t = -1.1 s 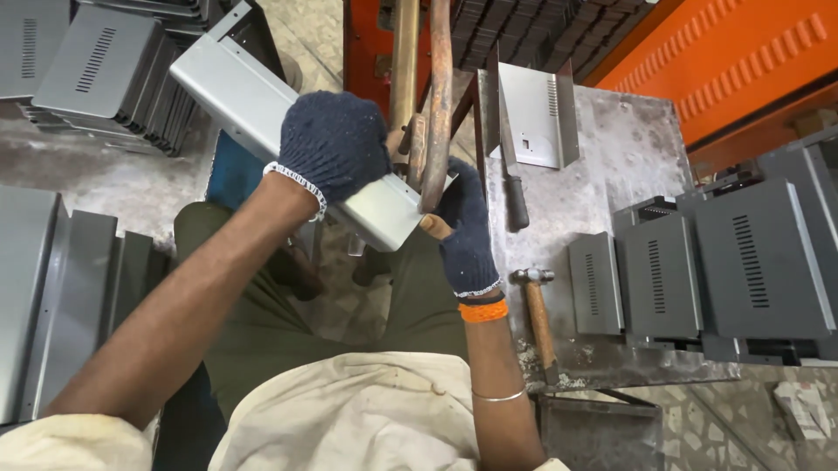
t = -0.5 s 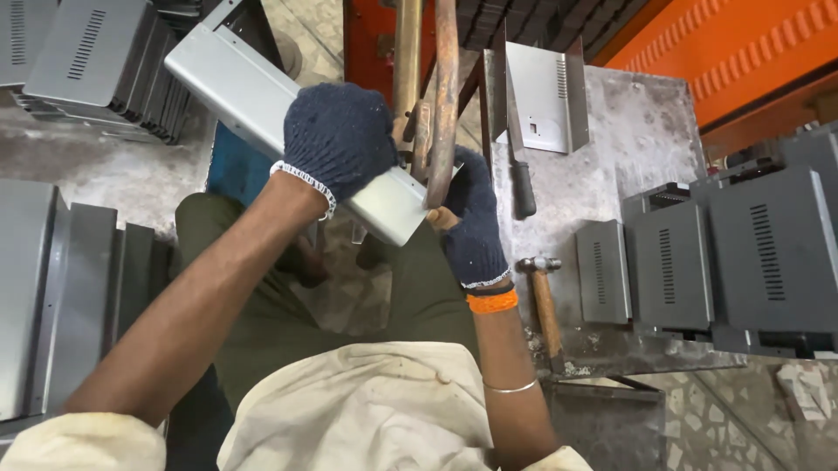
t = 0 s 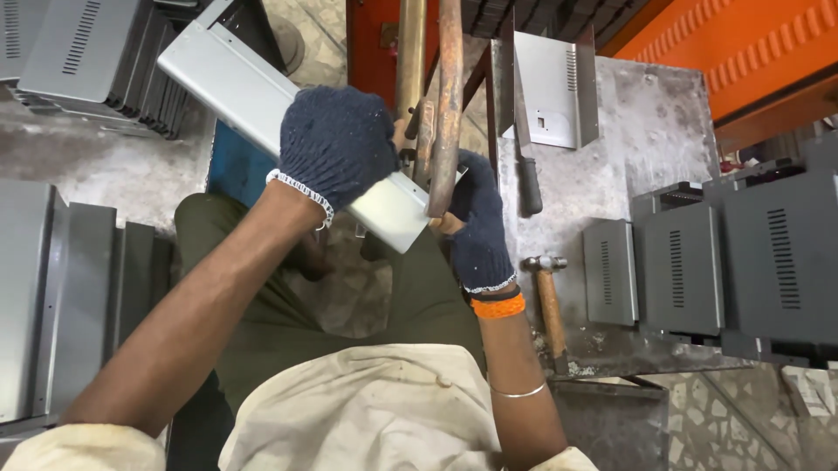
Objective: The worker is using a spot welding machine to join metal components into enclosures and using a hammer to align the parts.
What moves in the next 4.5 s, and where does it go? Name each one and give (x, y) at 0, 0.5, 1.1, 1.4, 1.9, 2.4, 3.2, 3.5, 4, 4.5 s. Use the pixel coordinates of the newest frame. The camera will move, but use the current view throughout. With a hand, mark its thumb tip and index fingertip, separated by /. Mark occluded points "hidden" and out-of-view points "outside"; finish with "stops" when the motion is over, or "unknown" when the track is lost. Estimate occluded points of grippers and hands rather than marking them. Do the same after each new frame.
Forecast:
gray sheet metal enclosure: (299, 128) (310, 134) (308, 132) (305, 119) (322, 101) (322, 105) (336, 266) (351, 275) (356, 274) (389, 279)
ball-peen hammer with wooden handle: (550, 307) (550, 307) (550, 307) (550, 307) (550, 307) (550, 307) (547, 309) (531, 341) (530, 347) (546, 295)
left hand: (401, 129)/(375, 136) (398, 131)/(373, 143) (399, 129)/(373, 141) (396, 133)/(372, 140) (407, 106)/(387, 101) (408, 118)/(384, 119) (396, 208)/(371, 233) (400, 214)/(381, 239) (398, 212)/(383, 237) (429, 230)/(403, 259)
right hand: (430, 214)/(451, 154) (434, 213)/(464, 150) (428, 219)/(451, 149) (432, 214)/(446, 150) (518, 136)/(456, 122) (518, 151)/(460, 140) (535, 278)/(546, 276) (524, 310)/(524, 291) (518, 316)/(515, 318) (534, 272)/(536, 252)

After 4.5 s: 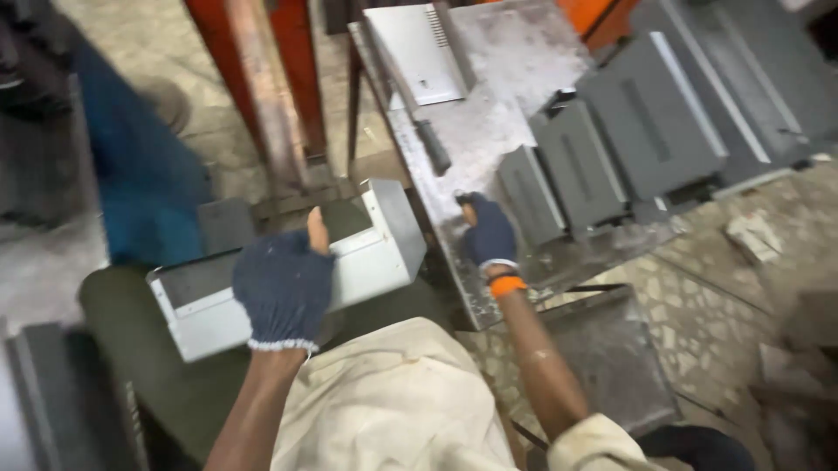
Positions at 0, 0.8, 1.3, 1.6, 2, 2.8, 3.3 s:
gray sheet metal enclosure: (288, 272) (615, 169) outside outside (730, 8) stops
flat metal file with black handle: (412, 107) (412, 107) (412, 107) (412, 107) (408, 87) (314, 124) (301, 189)
left hand: (316, 214)/(310, 251) (604, 371)/(620, 351) (531, 251)/(537, 225) (532, 224)/(536, 213) (463, 207)/(468, 203) (229, 63)/(258, 52) (233, 62)/(268, 68)
right hand: (465, 220)/(461, 201) (783, 224)/(759, 242) (768, 25)/(827, 1) (776, 25)/outside (431, 117)/(437, 95) (375, 260)/(345, 192) (322, 245)/(309, 250)

